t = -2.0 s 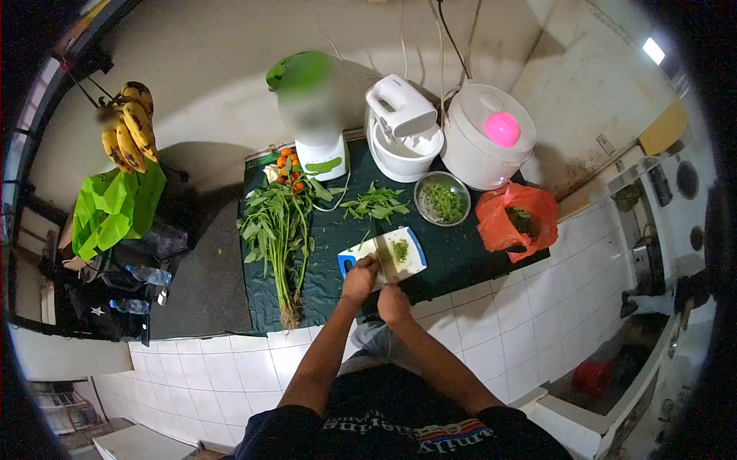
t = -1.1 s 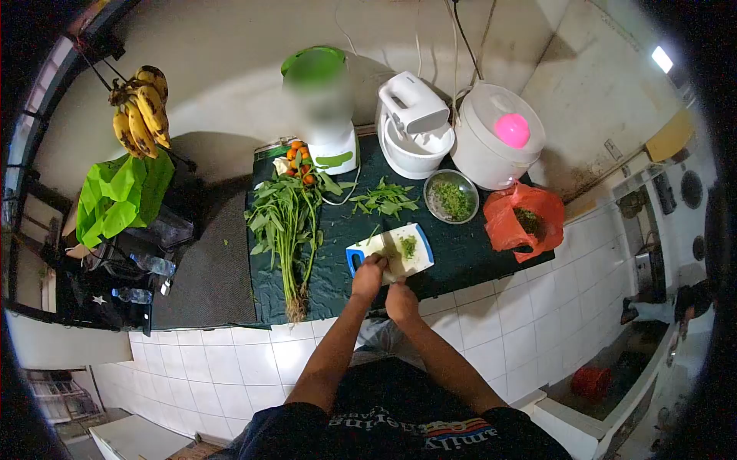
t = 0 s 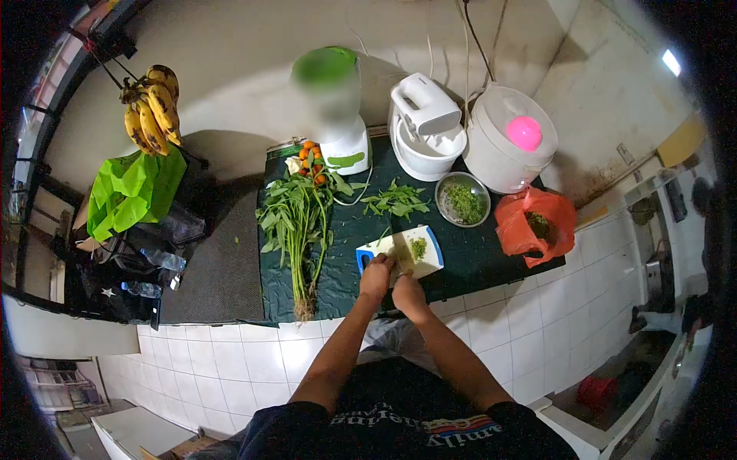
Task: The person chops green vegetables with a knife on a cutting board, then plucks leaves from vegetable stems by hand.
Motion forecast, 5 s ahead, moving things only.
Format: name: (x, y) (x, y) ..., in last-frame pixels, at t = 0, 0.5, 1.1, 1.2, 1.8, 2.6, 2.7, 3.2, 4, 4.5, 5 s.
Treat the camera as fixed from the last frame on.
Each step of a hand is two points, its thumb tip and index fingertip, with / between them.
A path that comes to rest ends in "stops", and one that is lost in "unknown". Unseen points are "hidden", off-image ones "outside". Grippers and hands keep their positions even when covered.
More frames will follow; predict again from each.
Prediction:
left hand: (389, 270)/(393, 262) (390, 270)/(393, 262) (390, 269)/(393, 263) (390, 269)/(393, 262) (391, 270)/(392, 263) (390, 270)/(389, 266) (389, 272)/(389, 268) (389, 278)/(389, 271) (386, 280)/(389, 271) (386, 280)/(386, 267) (380, 264)/(378, 255)

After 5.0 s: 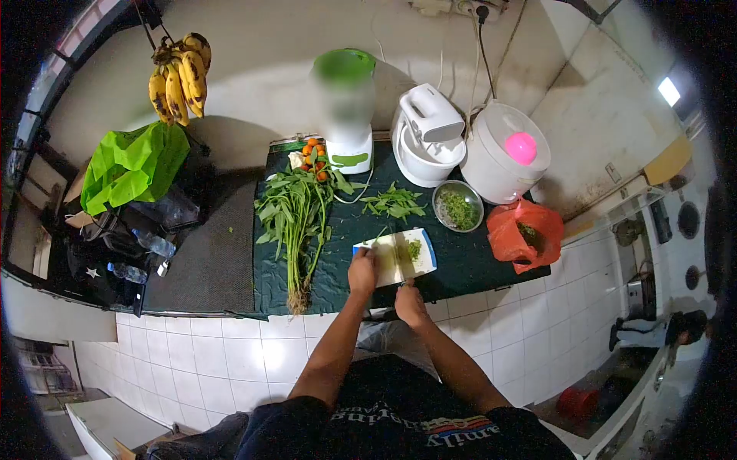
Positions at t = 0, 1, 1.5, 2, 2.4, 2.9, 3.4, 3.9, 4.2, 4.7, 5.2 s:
left hand: (378, 261)/(376, 252) (381, 266)/(381, 264) (385, 260)/(390, 253) (385, 263)/(393, 254) (384, 263)/(390, 256) (383, 264)/(388, 257) stops
right hand: (398, 289)/(408, 283) (404, 293)/(413, 292) (402, 289)/(411, 289) (400, 289)/(408, 289) (401, 279)/(402, 279) (396, 282)/(397, 282) (396, 282)/(397, 284) (393, 279)/(395, 280) stops

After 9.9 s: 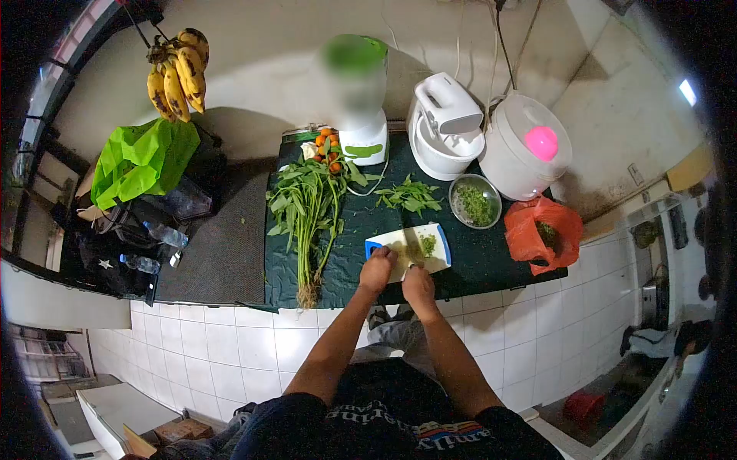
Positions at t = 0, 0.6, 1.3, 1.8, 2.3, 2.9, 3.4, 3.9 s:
right hand: (408, 270)/(412, 273) (400, 286)/(408, 288) (400, 286)/(408, 289) (400, 272)/(403, 275) (397, 276)/(402, 276) stops

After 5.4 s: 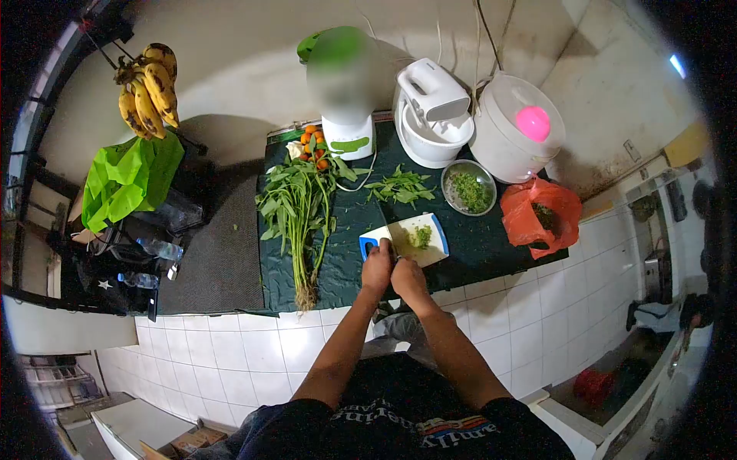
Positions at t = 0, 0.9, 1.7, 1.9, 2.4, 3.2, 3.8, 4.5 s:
kitchen knife with black handle: (394, 235) (394, 235) (398, 243) (413, 239) (416, 246) (436, 236) (442, 246) (430, 277)
left hand: (392, 254)/(385, 246) (389, 252)/(382, 246) (389, 252)/(383, 246) (399, 253)/(396, 241) (404, 275)/(409, 252) (437, 259)/(444, 237) (433, 253)/(440, 231) (400, 193)/(405, 185)
right hand: (399, 263)/(401, 264) (399, 267)/(405, 265) (401, 273)/(407, 271) (416, 269)/(423, 267) (428, 270)/(439, 272) (460, 258)/(468, 249) (462, 264)/(473, 256) (458, 293)/(465, 286)

